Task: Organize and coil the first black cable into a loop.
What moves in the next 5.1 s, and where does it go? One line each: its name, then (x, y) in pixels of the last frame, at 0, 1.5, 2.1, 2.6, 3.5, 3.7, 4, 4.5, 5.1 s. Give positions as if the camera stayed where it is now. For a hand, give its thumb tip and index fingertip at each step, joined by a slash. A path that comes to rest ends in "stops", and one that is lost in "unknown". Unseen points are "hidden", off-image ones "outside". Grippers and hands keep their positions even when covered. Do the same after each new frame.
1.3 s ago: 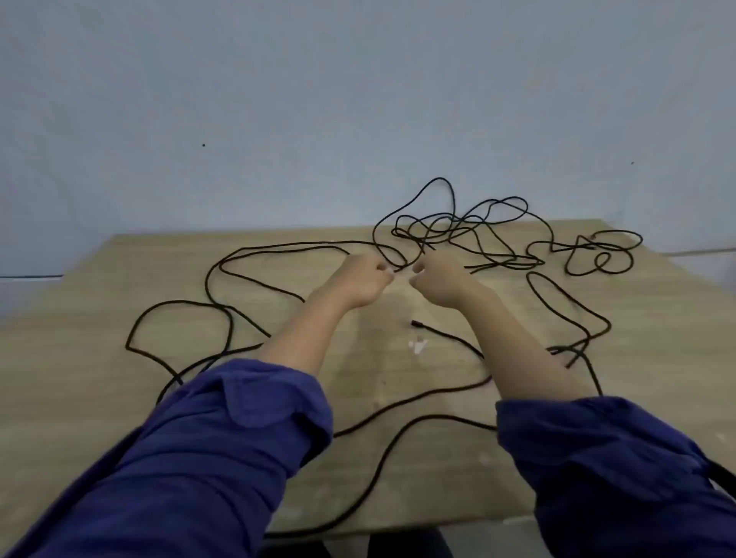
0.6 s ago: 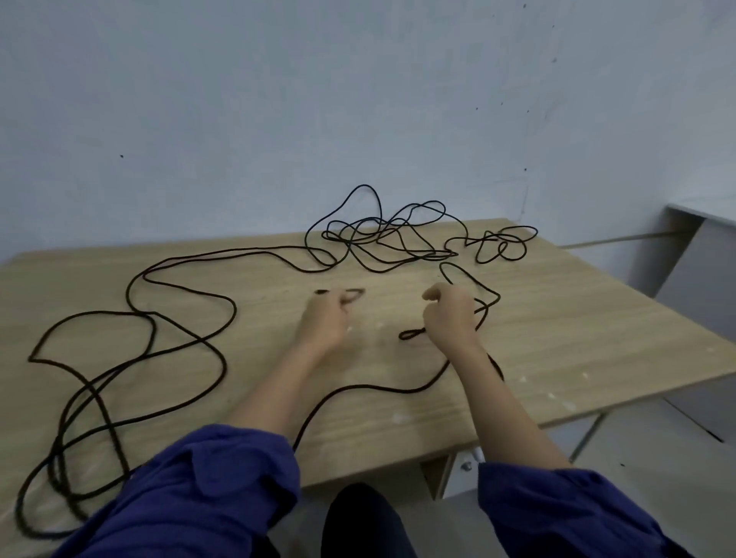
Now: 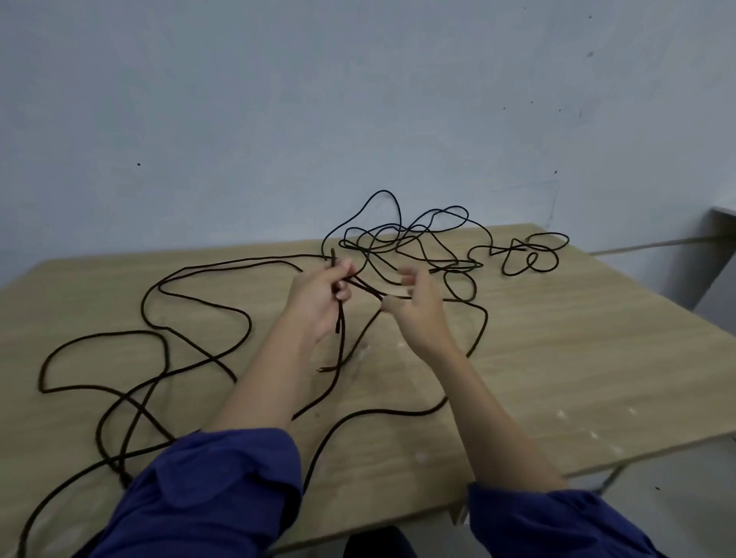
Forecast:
long black cable: (342, 334) (311, 351) (298, 335) (298, 309) (301, 320) (299, 302) (292, 316) (298, 328) (300, 325)
left hand: (351, 269)/(354, 266) (317, 287)/(328, 294) (268, 235)/(292, 256) (304, 224)/(325, 231) (222, 151)/(231, 159) (223, 134)/(239, 148) (283, 239)/(294, 254) (316, 276)/(323, 295) (303, 261)/(300, 280)
right hand: (381, 296)/(395, 272) (308, 256)/(305, 282) (277, 265)/(272, 280) (299, 226)/(295, 264) (315, 222)/(322, 230) (290, 193)/(303, 188) (280, 213)/(272, 228) (317, 248)/(303, 248) (327, 270)/(305, 254)

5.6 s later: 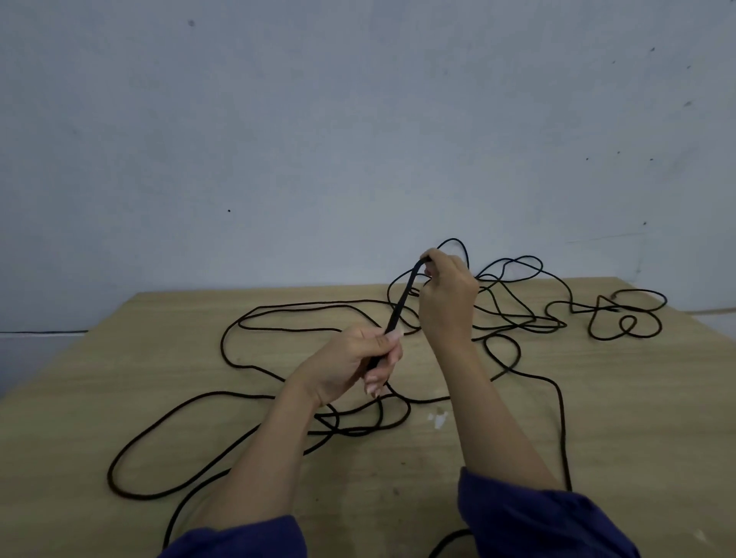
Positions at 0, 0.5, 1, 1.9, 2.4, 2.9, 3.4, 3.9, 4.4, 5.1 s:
long black cable: (379, 403) (380, 391) (378, 372) (368, 385) (385, 393) (381, 384) (385, 388) (388, 371) (375, 366) (392, 331)
left hand: (403, 334)/(393, 363) (354, 290)/(369, 284) (385, 334)/(405, 359) (329, 282)/(328, 282) (345, 331)/(339, 331) (347, 326)/(330, 334) (379, 345)/(376, 350) (328, 296)/(334, 302) (302, 274)/(305, 287) (336, 235)/(350, 257)
right hand: (441, 279)/(422, 256) (402, 351)/(390, 353) (386, 331)/(392, 334) (486, 293)/(479, 288) (368, 380)/(378, 380) (421, 366)/(432, 367) (390, 326)/(404, 341) (457, 331)/(433, 325) (381, 428)/(358, 395) (420, 304)/(421, 291)

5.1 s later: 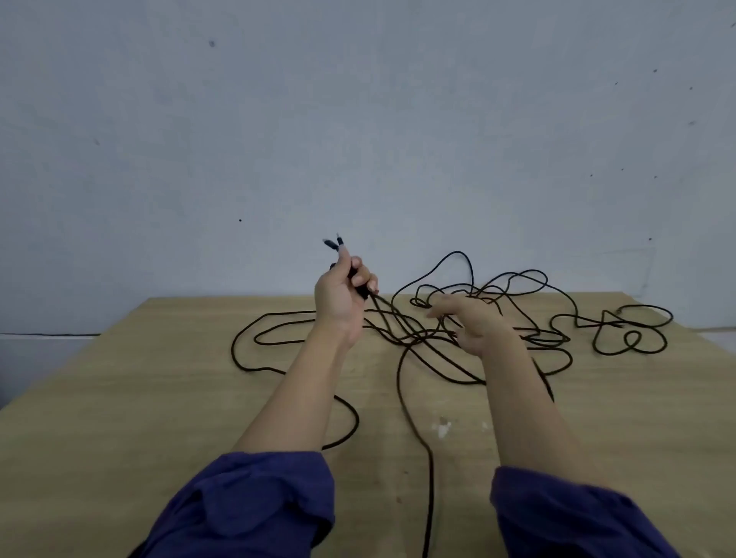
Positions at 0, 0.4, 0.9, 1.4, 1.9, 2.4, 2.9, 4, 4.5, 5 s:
long black cable: (397, 339) (386, 365) (387, 370) (362, 347) (348, 319) (366, 339) (377, 367) (405, 337) (412, 356) (408, 336)
left hand: (344, 245)/(357, 267) (358, 292)/(361, 316) (372, 325)/(373, 346) (342, 297)/(348, 314) (289, 275)/(300, 290) (340, 302)/(351, 320) (367, 329)/(383, 343) (401, 335)/(406, 350) (406, 357)/(416, 358) (399, 352)/(410, 358)
right hand: (424, 314)/(426, 301) (397, 324)/(383, 293) (385, 349)/(373, 336) (372, 358)/(365, 381) (501, 339)/(501, 339) (398, 322)/(394, 313) (386, 348)/(372, 347) (392, 303)/(391, 338) (409, 329)/(409, 341) (426, 308)/(426, 341)

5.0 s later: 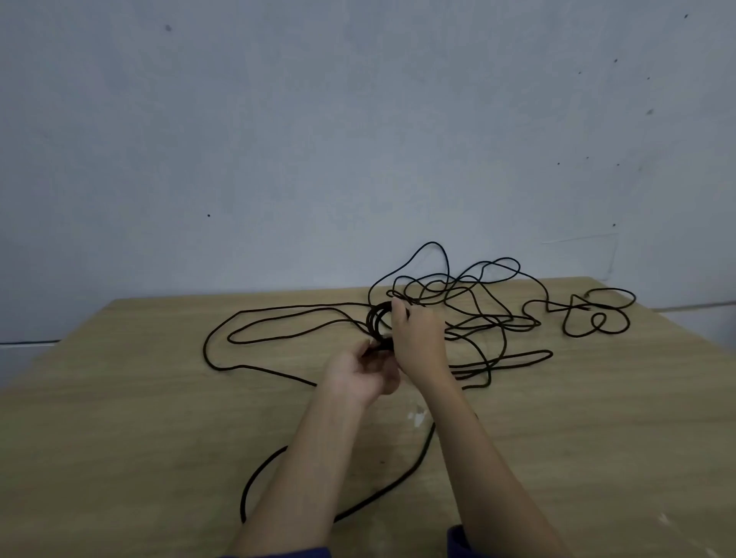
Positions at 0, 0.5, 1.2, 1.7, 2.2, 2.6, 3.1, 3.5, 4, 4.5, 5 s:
long black cable: (382, 328) (366, 347) (363, 364) (339, 331) (359, 362) (358, 329) (369, 282) (394, 291) (406, 304) (434, 306) (451, 328)
left hand: (374, 344)/(384, 350) (367, 345)/(378, 336) (381, 320)/(376, 340) (307, 280)/(301, 286) (334, 275)/(328, 280) (321, 281)/(315, 290) (350, 290)/(391, 287) (351, 315)/(356, 307) (252, 319)/(266, 303) (211, 306)/(222, 309) (180, 321)/(186, 318)
right hand: (399, 298)/(399, 332) (376, 309)/(375, 348) (381, 338)/(362, 325) (360, 339)/(359, 366) (345, 286)/(342, 335) (364, 285)/(354, 297) (399, 241)/(383, 279) (426, 278)/(407, 282) (438, 307)/(436, 289) (467, 307)/(464, 298) (484, 346)/(488, 335)

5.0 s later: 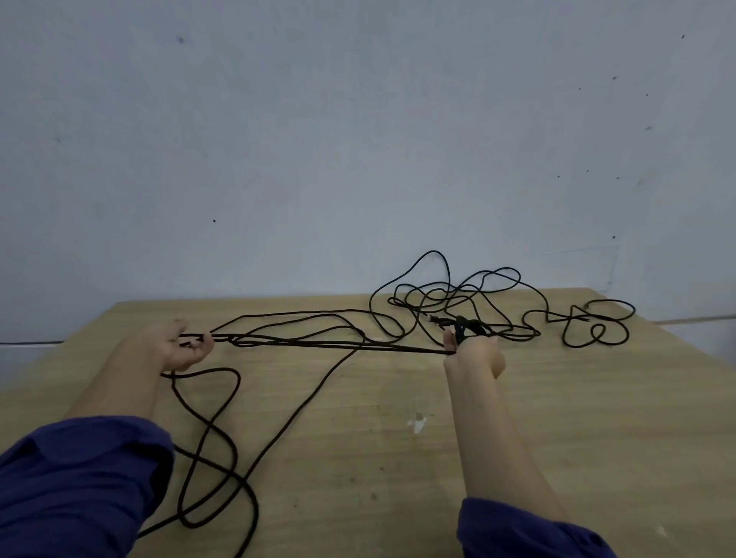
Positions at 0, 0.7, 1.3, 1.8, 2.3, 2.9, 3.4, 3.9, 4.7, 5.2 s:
long black cable: (451, 336) (417, 315) (406, 334) (380, 334) (346, 385) (319, 330) (335, 324) (348, 339) (356, 352) (359, 335)
left hand: (184, 324)/(190, 322) (383, 321)/(418, 363) (370, 347)/(388, 341) (370, 320)/(373, 337) (369, 362)/(364, 358) (326, 280)/(301, 311) (328, 279)/(314, 311) (332, 291)/(326, 322) (343, 271)/(350, 308) (321, 267)/(336, 278)
right hand: (483, 354)/(487, 343) (449, 311)/(439, 311) (441, 319)/(416, 336) (389, 324)/(377, 356) (372, 352)/(356, 334) (452, 290)/(458, 301) (435, 368)/(444, 338) (361, 316)/(359, 327) (345, 275)/(349, 273) (343, 302)/(361, 331)

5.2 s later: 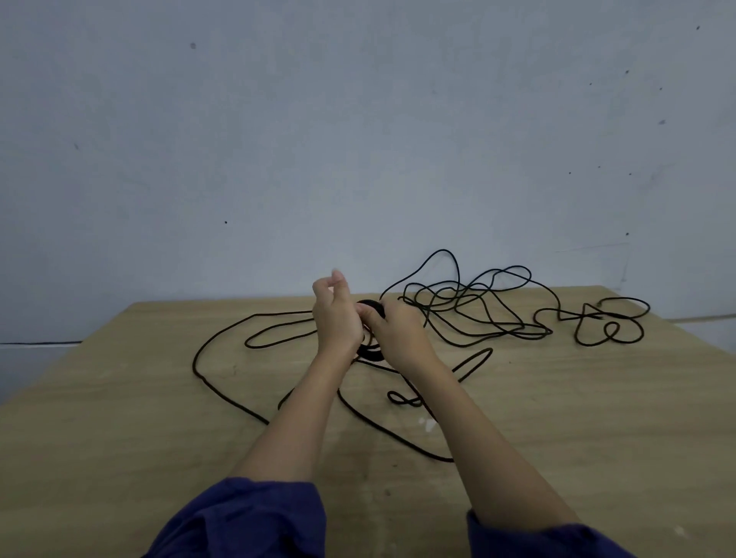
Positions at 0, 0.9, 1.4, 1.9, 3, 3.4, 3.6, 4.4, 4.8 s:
long black cable: (370, 334) (430, 299) (477, 316) (500, 346) (394, 354) (373, 366) (362, 379) (314, 379) (345, 390)
left hand: (333, 266)/(347, 277) (325, 317)/(327, 306) (257, 345)/(272, 341) (222, 327)/(217, 328) (377, 335)/(391, 341) (372, 341)/(368, 351) (373, 352)/(367, 350) (340, 357)/(317, 350) (373, 372)/(352, 364)
right hand: (355, 301)/(373, 329) (460, 268)/(447, 288) (511, 292)/(494, 311) (535, 335)/(516, 354) (412, 320)/(402, 344) (390, 324)/(378, 361) (382, 342)/(368, 324) (500, 342)/(516, 340) (393, 362)/(362, 306)

